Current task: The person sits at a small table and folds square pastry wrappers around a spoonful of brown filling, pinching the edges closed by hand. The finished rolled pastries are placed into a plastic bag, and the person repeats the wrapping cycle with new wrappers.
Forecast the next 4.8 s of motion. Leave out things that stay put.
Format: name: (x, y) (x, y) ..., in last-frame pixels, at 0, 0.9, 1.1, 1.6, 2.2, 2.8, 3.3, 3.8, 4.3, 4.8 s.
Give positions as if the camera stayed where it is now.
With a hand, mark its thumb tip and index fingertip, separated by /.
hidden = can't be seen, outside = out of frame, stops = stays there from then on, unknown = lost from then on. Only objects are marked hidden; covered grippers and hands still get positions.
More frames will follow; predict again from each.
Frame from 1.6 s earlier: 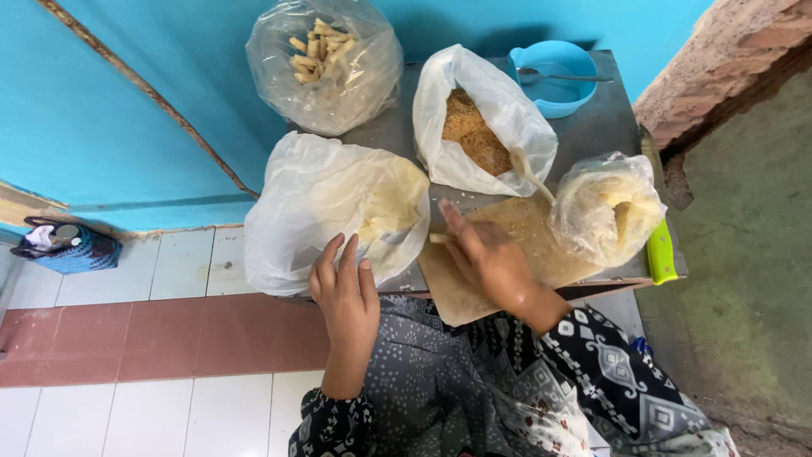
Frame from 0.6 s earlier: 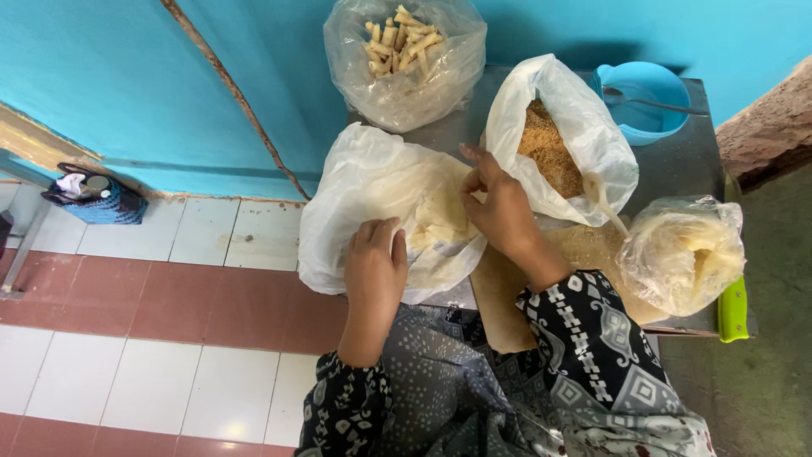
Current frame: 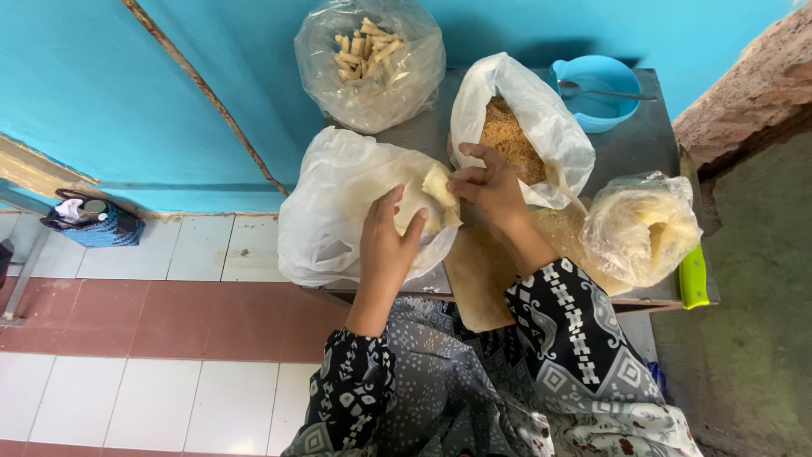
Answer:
square pastry wrapper: (438, 185) (445, 205) (465, 210) (473, 257) (517, 276) (537, 272) (537, 272) (537, 272) (537, 272) (521, 267)
square pastry wrapper: hidden hidden hidden hidden hidden hidden (363, 257) (383, 251) (464, 259) (472, 285)
left hand: (420, 214)/(406, 199) (389, 197)/(389, 184) (404, 219)/(402, 196) (457, 249)/(472, 245) (482, 271)/(477, 255) (391, 276)/(392, 266) (347, 243)/(359, 242) (379, 243)/(375, 242) (437, 275)/(458, 276) (467, 286)/(471, 275)
right hand: (451, 186)/(460, 149) (459, 198)/(461, 176) (480, 199)/(481, 168) (505, 299)/(501, 261) (535, 269)/(546, 232) (430, 244)/(423, 218) (378, 191)/(367, 162) (396, 248)/(384, 206) (487, 263)/(489, 235) (525, 283)/(528, 258)

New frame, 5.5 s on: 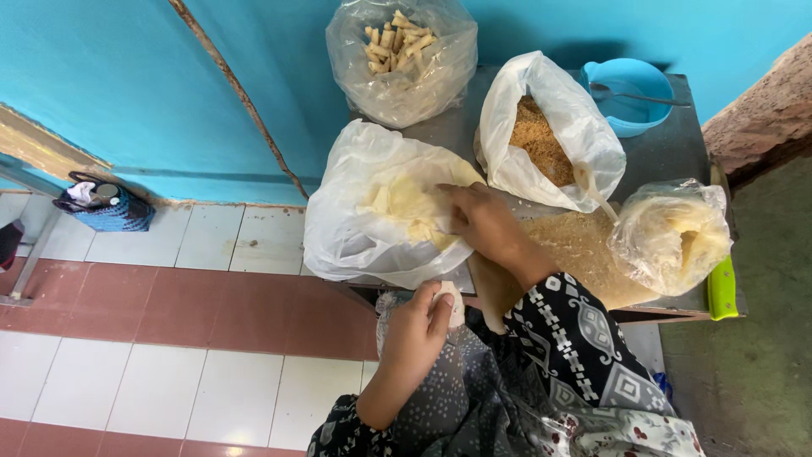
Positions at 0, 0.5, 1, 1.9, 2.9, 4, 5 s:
square pastry wrapper: (448, 302) (564, 308) (547, 294) (579, 300) (555, 289) hidden (539, 292)
small pastry wrapper scrap: hidden (531, 195) (547, 301) (545, 268) hidden (487, 279) hidden
left hand: (449, 295)/(444, 285) (558, 303)/(555, 286) (533, 294)/(535, 274) (534, 332)/(537, 310) (502, 270)/(501, 251) (483, 283)/(481, 269) (532, 309)/(526, 295)
right hand: (456, 219)/(441, 182) (550, 197)/(562, 158) (566, 301)/(572, 275) (521, 250)/(529, 223) (547, 286)/(551, 267) (557, 285)/(571, 260) (552, 295)/(568, 254)

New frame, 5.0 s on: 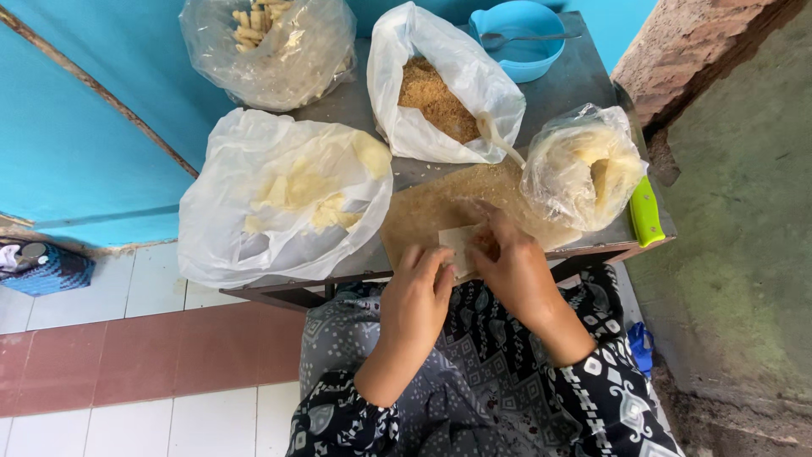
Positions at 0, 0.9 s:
left hand: (454, 269)/(446, 255) (468, 291)/(461, 250)
right hand: (475, 250)/(481, 203) (521, 237)/(516, 214)

